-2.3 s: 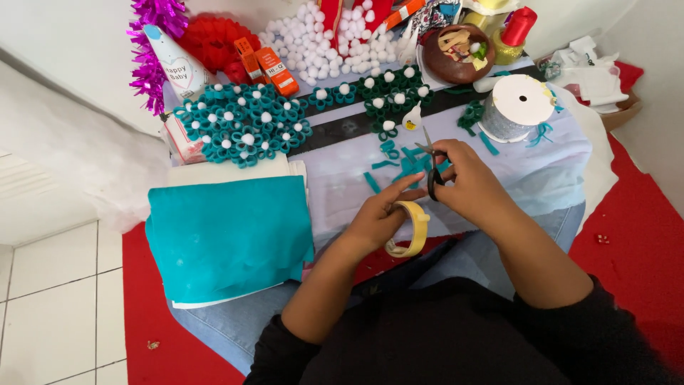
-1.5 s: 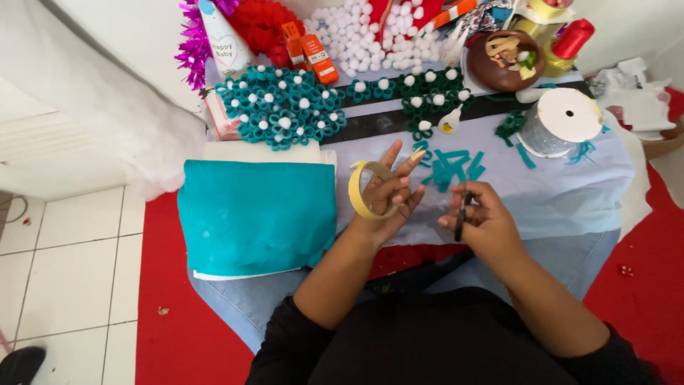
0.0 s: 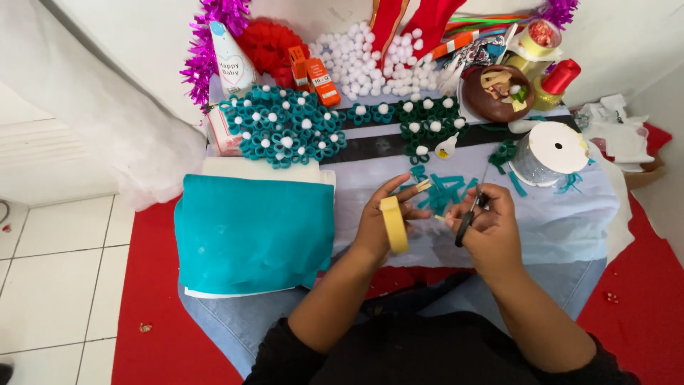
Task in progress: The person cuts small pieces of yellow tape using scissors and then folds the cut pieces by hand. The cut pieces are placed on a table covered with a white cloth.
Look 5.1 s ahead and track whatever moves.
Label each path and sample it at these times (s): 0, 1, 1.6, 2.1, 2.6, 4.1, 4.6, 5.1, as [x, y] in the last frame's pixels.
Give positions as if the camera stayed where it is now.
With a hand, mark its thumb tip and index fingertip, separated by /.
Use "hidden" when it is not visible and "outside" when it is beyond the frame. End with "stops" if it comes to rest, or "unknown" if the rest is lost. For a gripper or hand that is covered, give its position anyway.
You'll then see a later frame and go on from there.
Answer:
black-handled scissors: [471, 211] [461, 204] [461, 208] [471, 216] [447, 245] [444, 243] [449, 241] [445, 235]
left hand: [411, 206]/[408, 176] [419, 208]/[407, 176] [427, 216]/[412, 177] [423, 211]/[406, 176] [417, 203]/[397, 170] [424, 212]/[407, 178] [418, 206]/[404, 176] [419, 209]/[409, 179]
right hand: [446, 221]/[473, 193] [439, 210]/[464, 180] [440, 218]/[465, 188] [448, 227]/[473, 194] [431, 258]/[438, 239] [428, 253]/[431, 239] [429, 250]/[439, 232] [432, 248]/[444, 226]

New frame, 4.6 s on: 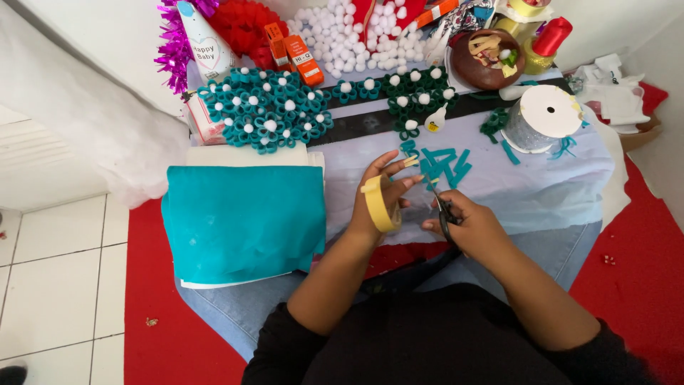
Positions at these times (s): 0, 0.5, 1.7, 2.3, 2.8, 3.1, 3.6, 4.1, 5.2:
black-handled scissors: [444, 216] [439, 210] [453, 217] [461, 218] [481, 195] [483, 174] [479, 177] [487, 185] [482, 187]
yellow tape roll: [382, 203] [385, 207] [399, 217] [404, 222] [384, 213] [402, 226] [406, 229] [410, 229] [400, 230]
small yellow tape strip: [410, 161] [416, 164] [425, 168] [428, 169] [422, 168] [445, 183] [447, 185] [451, 188] hidden
left hand: [410, 182]/[395, 152] [411, 185]/[400, 155] [414, 190]/[409, 155] [416, 193]/[415, 162] [407, 190]/[400, 152] [428, 207]/[422, 160] [430, 209]/[430, 164] [433, 210]/[433, 165] [434, 226]/[455, 191]
right hand: [424, 226]/[433, 208] [426, 224]/[438, 201] [455, 209]/[432, 216] [476, 194]/[444, 222] [455, 208]/[461, 181] [454, 186]/[469, 163] [452, 188]/[467, 166] [456, 192]/[474, 173] [461, 187]/[475, 169]

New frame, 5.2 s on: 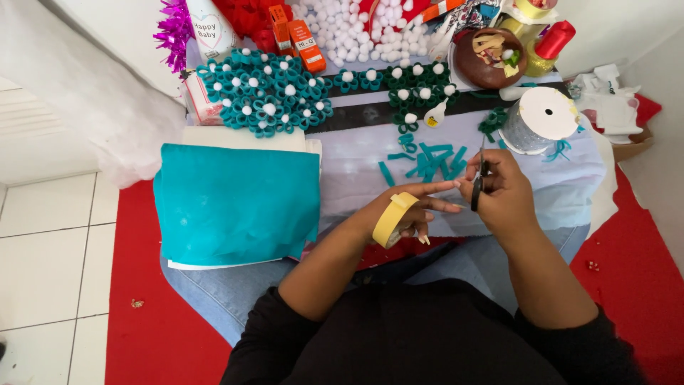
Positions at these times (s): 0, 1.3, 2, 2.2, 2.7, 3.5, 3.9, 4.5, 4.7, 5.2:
black-handled scissors: [479, 182] [477, 202] [472, 194] [474, 190] [447, 206] [436, 204] [448, 198] [452, 197] [451, 202] [444, 205]
yellow tape roll: [394, 220] [392, 215] [388, 210] [380, 208] [388, 208] [390, 210] [382, 205] stops
small yellow tape strip: hidden hidden hidden hidden [433, 183] [424, 176] [425, 172] [425, 166] [426, 162] [426, 157]
left hand: [429, 218]/[452, 185] [429, 213]/[448, 183] [426, 208]/[440, 182] [418, 200]/[430, 171] [418, 192]/[415, 155] [420, 191]/[407, 151] [414, 184]/[403, 153] [415, 182]/[407, 150] stops
right hand: [458, 180]/[473, 163] [457, 220]/[462, 201] [455, 208]/[457, 193] [458, 205]/[459, 188] [432, 218]/[439, 196] [437, 216]/[433, 188] [427, 206]/[440, 193] [435, 209]/[447, 186] [432, 213]/[443, 190] [427, 217]/[434, 196]

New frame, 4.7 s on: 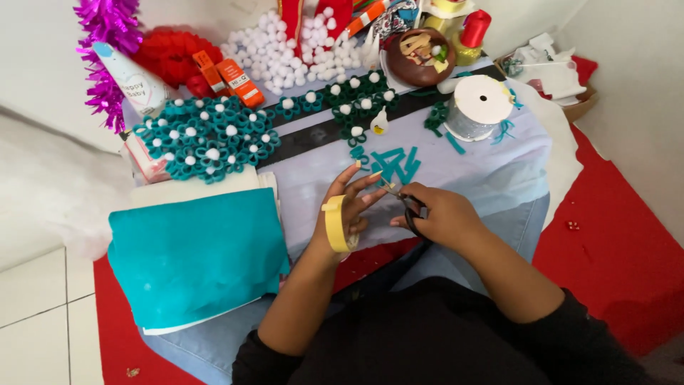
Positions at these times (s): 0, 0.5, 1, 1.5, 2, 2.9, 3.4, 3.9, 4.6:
black-handled scissors: [409, 209] [403, 213] [400, 220] [402, 222] [418, 236] [564, 139] [415, 204] [410, 201] [426, 179]
yellow tape roll: [340, 224] [342, 225] [347, 227] [353, 225] [348, 223] [330, 229] [337, 231] [346, 234] [360, 243]
small yellow tape strip: [376, 175] [376, 170] [373, 171] [374, 171] [366, 170] [373, 175] [377, 172] [384, 179] [402, 194]
left hand: [369, 198]/[358, 165] [371, 199]/[360, 165] [373, 200]/[360, 165] [375, 201]/[358, 165] [364, 197]/[351, 163] [361, 203]/[354, 168] [365, 206]/[355, 161] [371, 209]/[362, 167] [382, 221]/[384, 175]
right hand: [393, 224]/[400, 198] [389, 229]/[392, 205] [388, 229]/[385, 225] [399, 216]/[380, 217] [412, 251]/[396, 247] [530, 139]/[552, 109] [397, 227]/[403, 202] [391, 219]/[399, 192] [403, 194]/[406, 170]

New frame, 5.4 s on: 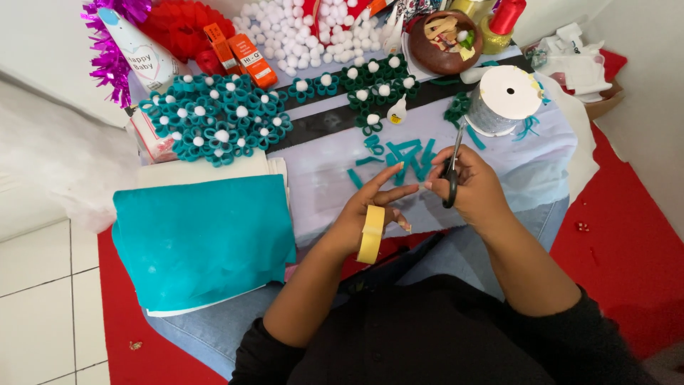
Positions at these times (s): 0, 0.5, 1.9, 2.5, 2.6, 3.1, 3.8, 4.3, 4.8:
black-handled scissors: [452, 171] [450, 173] [435, 214] [433, 214] [433, 214] [434, 212] [436, 197] [438, 213] [438, 212]
yellow tape roll: [371, 234] [369, 234] [345, 222] [348, 223] [348, 223] [347, 222] [352, 226] [361, 234] [356, 232]
small yellow tape strip: [425, 185] [425, 189] [412, 181] [418, 186] [418, 187] [418, 185] [412, 181] hidden hidden
left hand: [397, 213]/[400, 166] [395, 214]/[400, 167] [383, 205]/[382, 159] [385, 207]/[385, 160] [385, 206]/[385, 159] [385, 205]/[384, 160] [393, 219]/[406, 184] [402, 223]/[413, 197] [407, 215]/[414, 202]
right hand: [423, 184]/[433, 161] [422, 187]/[431, 160] [415, 237]/[418, 212] [413, 233]/[416, 213] [413, 232]/[417, 214] [413, 229]/[417, 212] [420, 221]/[419, 189] [421, 236]/[406, 213] [432, 234]/[418, 226]

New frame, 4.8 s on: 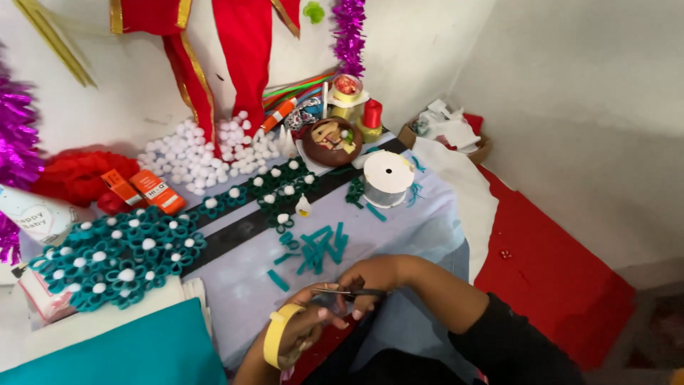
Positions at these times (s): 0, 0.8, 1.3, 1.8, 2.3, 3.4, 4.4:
black-handled scissors: [356, 293] [365, 291] [369, 260] [371, 242] [366, 236] [357, 232] [355, 228]
yellow tape roll: [284, 336] [276, 333] [277, 326] [269, 326] [245, 324] [244, 321] [256, 322]
left hand: [328, 305]/[336, 287] [314, 301]/[320, 274] [314, 297]/[313, 261] [302, 293]/[301, 260] [274, 285]/[272, 255] [274, 288]/[271, 251] [264, 282]/[249, 252]
right hand: [354, 317]/[342, 311] [362, 317]/[344, 307] [354, 281]/[357, 249] [357, 264]/[370, 230] [357, 260]/[369, 220] [352, 239]/[369, 234] [288, 316]/[289, 301]

